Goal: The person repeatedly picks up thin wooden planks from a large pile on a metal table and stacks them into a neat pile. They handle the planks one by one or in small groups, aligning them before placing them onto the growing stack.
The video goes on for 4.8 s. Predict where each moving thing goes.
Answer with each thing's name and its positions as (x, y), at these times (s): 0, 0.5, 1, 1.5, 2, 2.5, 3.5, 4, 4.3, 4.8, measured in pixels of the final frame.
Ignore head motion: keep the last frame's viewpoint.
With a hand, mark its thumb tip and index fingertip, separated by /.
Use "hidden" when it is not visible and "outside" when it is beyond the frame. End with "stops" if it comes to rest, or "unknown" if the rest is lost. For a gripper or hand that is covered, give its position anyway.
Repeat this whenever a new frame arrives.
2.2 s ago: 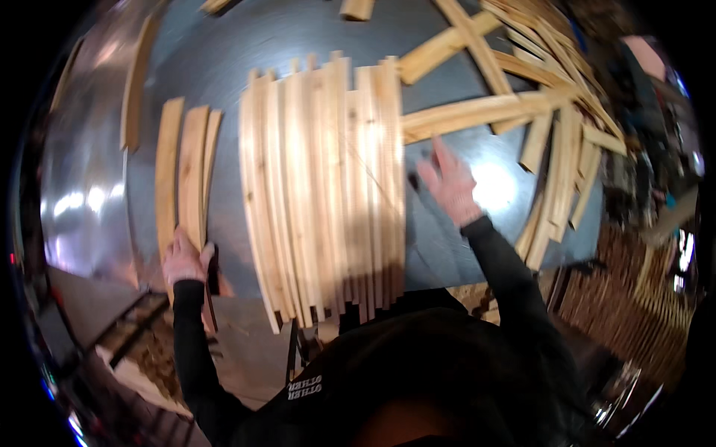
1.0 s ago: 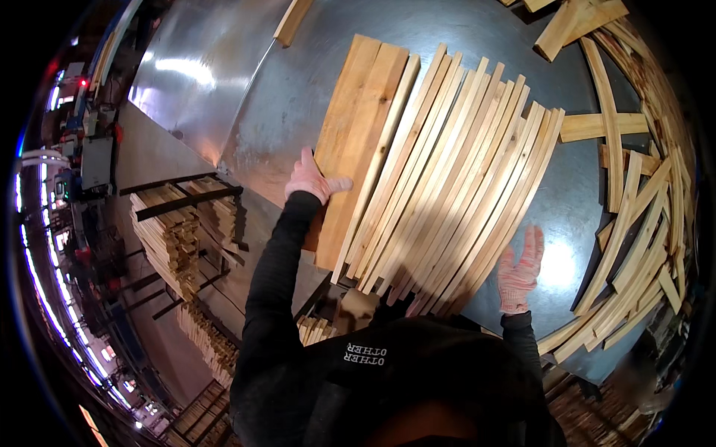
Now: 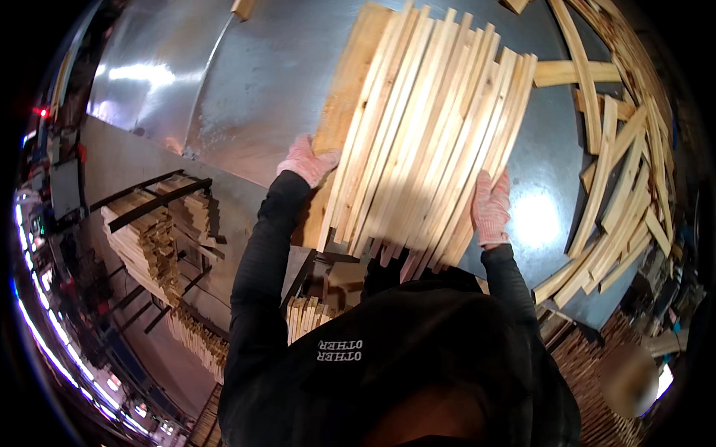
small bundle of wooden planks: (345, 106) (300, 91) (261, 100) stops
pale wooden plank: (599, 179) (599, 179) (578, 166) (614, 183) (633, 197) (633, 197) (633, 197) (633, 197) (633, 197) hidden
wide wooden plank: outside outside outside outside (542, 56) (560, 113) outside outside stops
pale wooden plank: (582, 67) (582, 67) (582, 67) (582, 67) (607, 88) (640, 150) (647, 144) hidden hidden hidden
narrow bunch of wooden planks: (573, 73) (573, 73) (573, 73) (573, 73) (573, 73) (573, 73) (573, 73) (568, 96) (567, 153) (526, 140)
reddish-brown wooden plank: hidden hidden hidden (562, 69) (562, 69) (562, 69) (562, 69) (600, 106) (596, 160) (591, 95)
left hand: (336, 154)/(311, 142) (288, 144)/(267, 134) (446, 192)/(450, 163) (487, 219)/(472, 208) (557, 124)/(538, 92) (568, 127)/(589, 139) (571, 26)/(559, 24) (566, 130)/(552, 112) (575, 190)/(573, 183) (543, 213)/(540, 208)
right hand: (483, 174)/(502, 166) (478, 178)/(501, 165) (540, 139)/(584, 131) (609, 178)/(619, 179) (586, 132)/(604, 120) (609, 184)/(619, 181) (571, 92)/(594, 91) (616, 168)/(603, 138) (619, 231)/(595, 202) (641, 96)/(635, 77)

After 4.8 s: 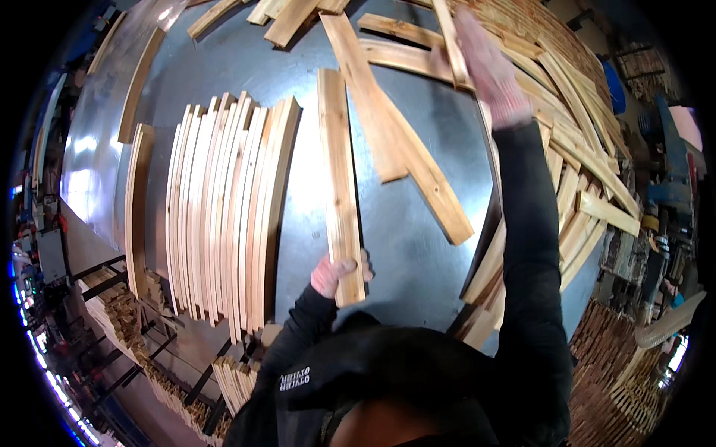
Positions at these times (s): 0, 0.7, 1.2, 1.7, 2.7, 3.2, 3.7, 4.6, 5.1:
narrow bunch of wooden planks: (340, 184) (332, 131) (367, 155) (410, 220) (377, 230) (387, 204) (384, 299) (338, 234) (330, 230)
reddish-brown wooden plank: (367, 98) (308, 100) (349, 119) hidden hidden hidden hidden hidden hidden
wooden plank with dark knot: (403, 31) (443, 115) (439, 171) (487, 293) (503, 327) (493, 347) hidden hidden hidden
golden wooden plank: (425, 173) (425, 173) (425, 173) (425, 173) (425, 173) (425, 173) (425, 173) (349, 225) (340, 223)
knotty wooden plank: hidden (390, 117) (390, 117) (390, 117) (390, 117) (390, 117) (390, 117) (390, 117) (353, 124)
left hand: (351, 264)/(362, 256) (368, 162)/(317, 149) (384, 161)/(350, 144) (411, 234)/(398, 204) (386, 204)/(376, 194) (372, 206)/(374, 201) (370, 294)/(382, 267) (350, 229)/(336, 217) (338, 227)/(333, 217)
right hand: (446, 46)/(447, 27) (465, 138)/(487, 116) (451, 226)/(483, 191) (464, 334)/(473, 322) (524, 335)/(517, 338) (528, 353)/(536, 354) (436, 269)/(472, 242) (390, 222)/(416, 189) (346, 157)/(371, 127)

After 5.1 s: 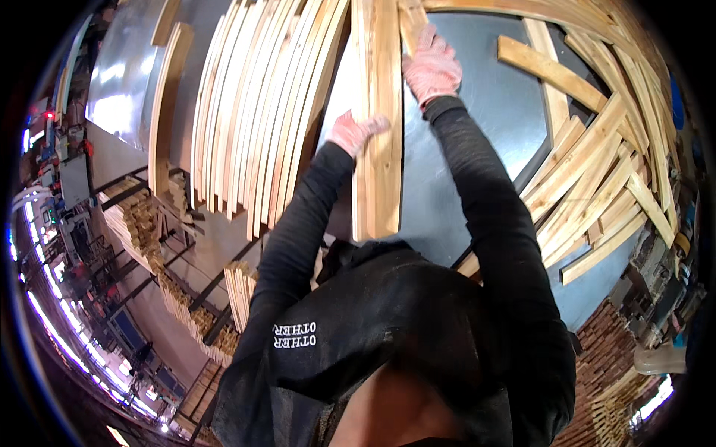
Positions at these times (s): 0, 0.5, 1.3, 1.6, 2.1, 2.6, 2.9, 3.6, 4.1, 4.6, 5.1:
narrow bunch of wooden planks: (377, 117) (420, 137) (343, 114) (352, 117) (349, 99) (344, 107) (362, 125) (376, 133) (368, 118) (364, 116) (378, 101)
knotty wooden plank: (414, 28) (448, 133) (421, 110) (469, 51) outside hidden hidden hidden hidden hidden hidden
reddish-brown wooden plank: hidden hidden hidden (528, 16) (505, 19) (493, 21) (418, 40) (427, 43) (386, 97) hidden hidden
tan wooden plank: hidden hidden hidden hidden hidden hidden hidden hidden (446, 9) (459, 23) (408, 92)
left hand: (385, 122)/(380, 114) (427, 120)/(432, 112) (352, 117)/(342, 100) (357, 149)/(328, 123) (351, 161)/(320, 134) (351, 145)/(325, 123) (378, 141)/(333, 114) (389, 155)/(349, 120) (376, 161)/(328, 120) (369, 163)/(324, 121) (381, 170)/(343, 122)
right hand: (403, 56)/(433, 32) (430, 181)/(449, 152) (409, 212)/(439, 177) (451, 168)/(484, 130) (441, 22)/(455, 16) (471, 78)/(495, 66) (387, 204)/(415, 164) (409, 53)/(435, 46) (412, 91)/(448, 69) (431, 56)/(451, 61) outside

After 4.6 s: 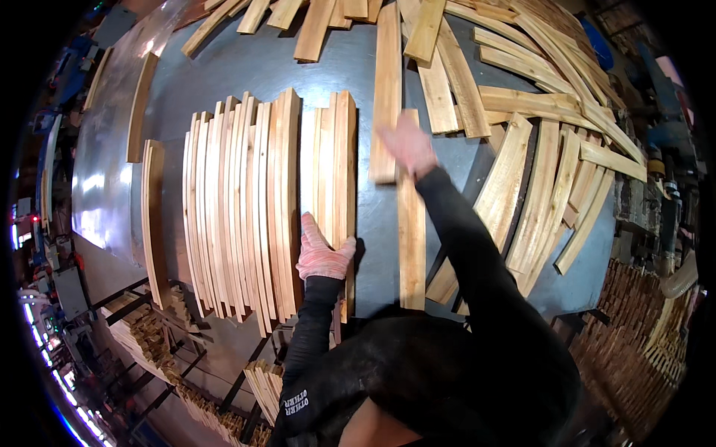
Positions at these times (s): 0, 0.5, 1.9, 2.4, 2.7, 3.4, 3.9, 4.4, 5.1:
small bundle of wooden planks: (153, 223) (153, 223) (153, 223) (153, 223) (153, 223) (153, 223) (151, 207) (136, 203) (127, 187)
narrow bunch of wooden planks: (333, 201) (343, 183) (333, 215) (330, 241) (358, 220) (302, 233) (287, 216) (236, 201) (236, 201)
tan wooden plank: (387, 92) (364, 170) hidden hidden hidden hidden hidden hidden hidden
yellowish wooden plank: (426, 28) (448, 3) (342, 221) (320, 292) (364, 244) hidden hidden hidden hidden
pale wooden plank: hidden hidden (388, 175) (388, 175) (388, 175) (388, 175) (388, 175) (388, 175) (368, 167)
left hand: (349, 242)/(301, 215) (362, 245)/(317, 212) (350, 243)/(299, 216) (319, 251)/(309, 212) (331, 241)/(345, 236) (270, 273)/(225, 258) (159, 247)/(147, 245) (143, 241)/(131, 241) (134, 222)/(124, 223)
right hand: (374, 129)/(391, 126) (409, 39)/(439, 28) (340, 283)/(361, 251) (385, 218)/(379, 211) (354, 233)/(372, 199) (322, 234)/(346, 203) (302, 231)/(323, 213) (280, 201)/(303, 174) (370, 225)/(397, 197)

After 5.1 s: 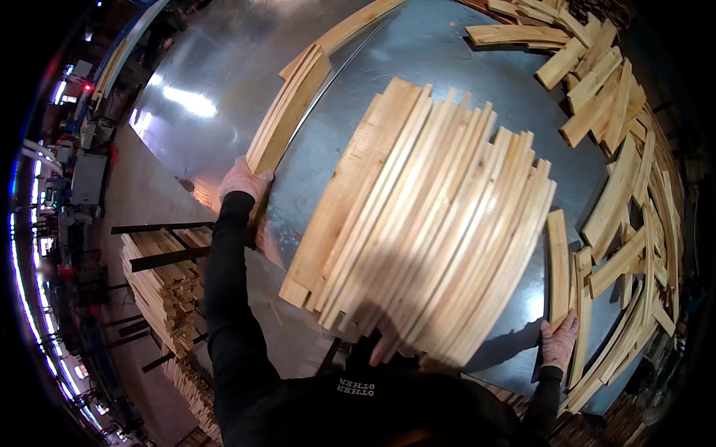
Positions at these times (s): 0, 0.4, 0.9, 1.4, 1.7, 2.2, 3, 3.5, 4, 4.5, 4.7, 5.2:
small bundle of wooden planks: (280, 121) (226, 115) (213, 111) (213, 111) (213, 111) (213, 111) (213, 111) (213, 111) (226, 131) (224, 139) (217, 159) (131, 334)
large stack of wooden planks: (423, 223) (423, 223) (423, 223) (423, 223) (423, 223) (428, 220) (402, 204) (342, 166) (306, 168) stops
thin wooden plank: (347, 27) (347, 27) (350, 25) (369, 34) (348, 137) (331, 152) (358, 162) (330, 137) hidden hidden hidden hidden
pale wooden plank: (559, 274) (598, 272) (548, 289) (536, 289) (524, 290) (525, 270) (515, 245) (468, 201) (251, 135) (235, 134) hidden hidden
left hand: (267, 175)/(243, 164) (210, 154)/(194, 145) (297, 46)/(291, 32) (358, 40)/(345, 30) (342, 154)/(342, 130) (329, 188)/(332, 184) (319, 190)/(309, 174) (267, 160)/(264, 153) (208, 169)/(203, 164) (211, 180)/(208, 162) (206, 205)/(209, 193) (151, 345)/(149, 354)
right hand: (547, 324)/(575, 312) (567, 322)/(591, 325) (524, 308)/(541, 310) (514, 313)/(523, 306) (507, 305)/(519, 300) (509, 289)/(520, 279) (482, 273)/(500, 261) (430, 228)/(449, 219) (246, 118)/(233, 95) (395, 149)/(411, 123) (466, 241)/(470, 216) (435, 190)/(448, 177)

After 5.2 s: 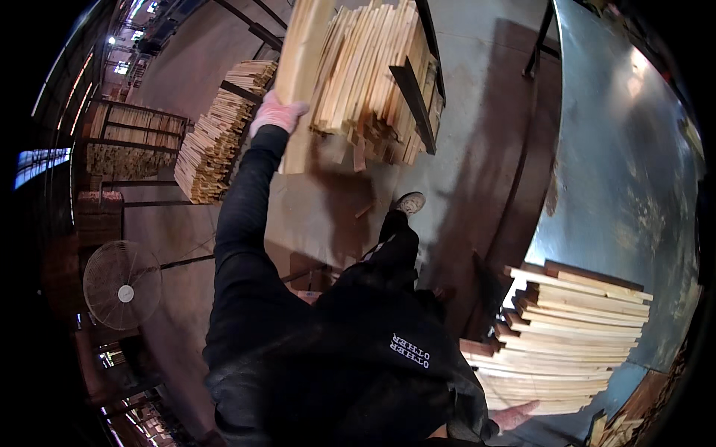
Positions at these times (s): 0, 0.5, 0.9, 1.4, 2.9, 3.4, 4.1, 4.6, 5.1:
large stack of wooden planks: (559, 341) (559, 341) (559, 341) (582, 313) (611, 242) stops
few knotty wooden planks: hidden hidden hidden hidden outside outside outside (468, 424) (492, 409)
left hand: (301, 106)/(279, 99) (298, 99)/(285, 94) (409, 63)/(408, 39) (595, 189)/(593, 174) outside outside/(475, 445) outside/(496, 442) (494, 431)/(500, 417) (504, 422)/(516, 396)
right hand: (529, 404)/(535, 405) (540, 336)/(548, 343) (501, 415)/(492, 431) (533, 364)/(541, 375) outside outside outside outside outside

